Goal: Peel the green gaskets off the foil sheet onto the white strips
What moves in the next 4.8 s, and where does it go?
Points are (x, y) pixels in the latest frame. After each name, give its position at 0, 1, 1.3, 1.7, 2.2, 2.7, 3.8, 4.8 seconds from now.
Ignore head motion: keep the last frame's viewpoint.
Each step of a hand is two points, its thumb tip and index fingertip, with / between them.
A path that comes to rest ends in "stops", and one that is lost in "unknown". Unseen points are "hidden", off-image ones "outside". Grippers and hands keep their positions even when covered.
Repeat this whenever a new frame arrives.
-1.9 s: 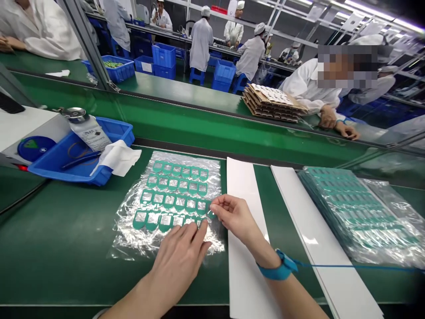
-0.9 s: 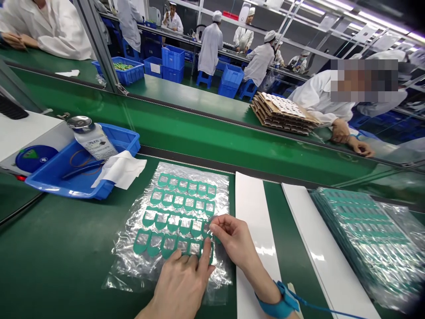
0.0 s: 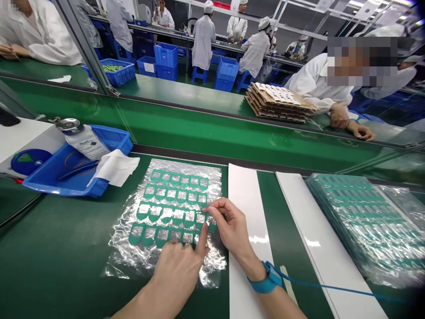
left hand: (198, 252)/(207, 227) (194, 254)/(206, 227) (192, 256)/(206, 229) (190, 257)/(206, 229) (191, 256)/(206, 229) (192, 255)/(207, 229) (175, 242)/(196, 220) (180, 240)/(197, 220)
right hand: (211, 206)/(210, 210) (201, 215)/(203, 220) (200, 215)/(203, 220) (200, 214)/(203, 220) (199, 215)/(203, 220) (199, 214)/(202, 220) (202, 216)/(202, 212) (211, 212)/(211, 205)

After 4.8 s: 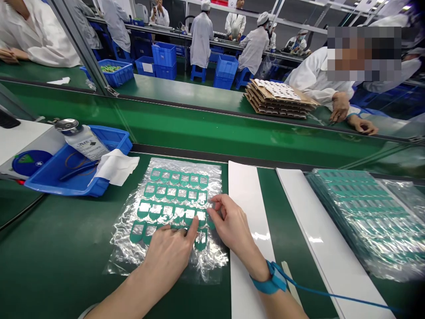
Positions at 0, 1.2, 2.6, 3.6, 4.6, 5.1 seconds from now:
small clear film piece: hidden hidden hidden hidden (273, 274) (264, 259)
left hand: (181, 238)/(197, 217) (196, 229)/(205, 218) (212, 235)/(218, 234) (250, 312)/(255, 290) (245, 308)/(253, 291) (246, 312)/(245, 291)
right hand: (211, 209)/(211, 202) (216, 211)/(207, 211) (267, 226)/(263, 227) (281, 280)/(275, 277) (277, 283)/(272, 275) (271, 261)/(269, 262)

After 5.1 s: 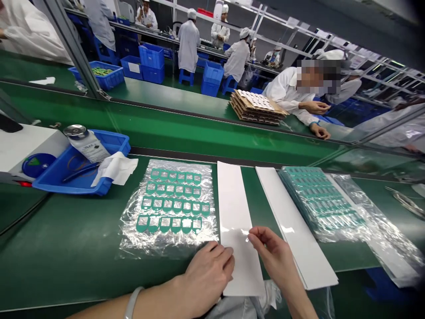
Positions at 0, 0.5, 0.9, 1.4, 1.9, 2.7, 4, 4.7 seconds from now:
small clear film piece: (246, 234) (192, 202) (187, 202) (195, 202) (200, 200) (192, 197) (179, 190) (176, 189)
left hand: (233, 274)/(232, 260) (176, 223)/(186, 213) (169, 223)/(181, 211) (175, 223)/(183, 213) (201, 230)/(202, 216) (205, 232)/(201, 217) (186, 234)/(188, 217) (184, 233)/(187, 219)
right hand: (250, 234)/(250, 237) (193, 197)/(196, 203) (187, 199)/(192, 205) (195, 196)/(197, 202) (202, 195)/(204, 201) (195, 189)/(196, 192) (183, 188)/(182, 193) (181, 189)/(178, 193)

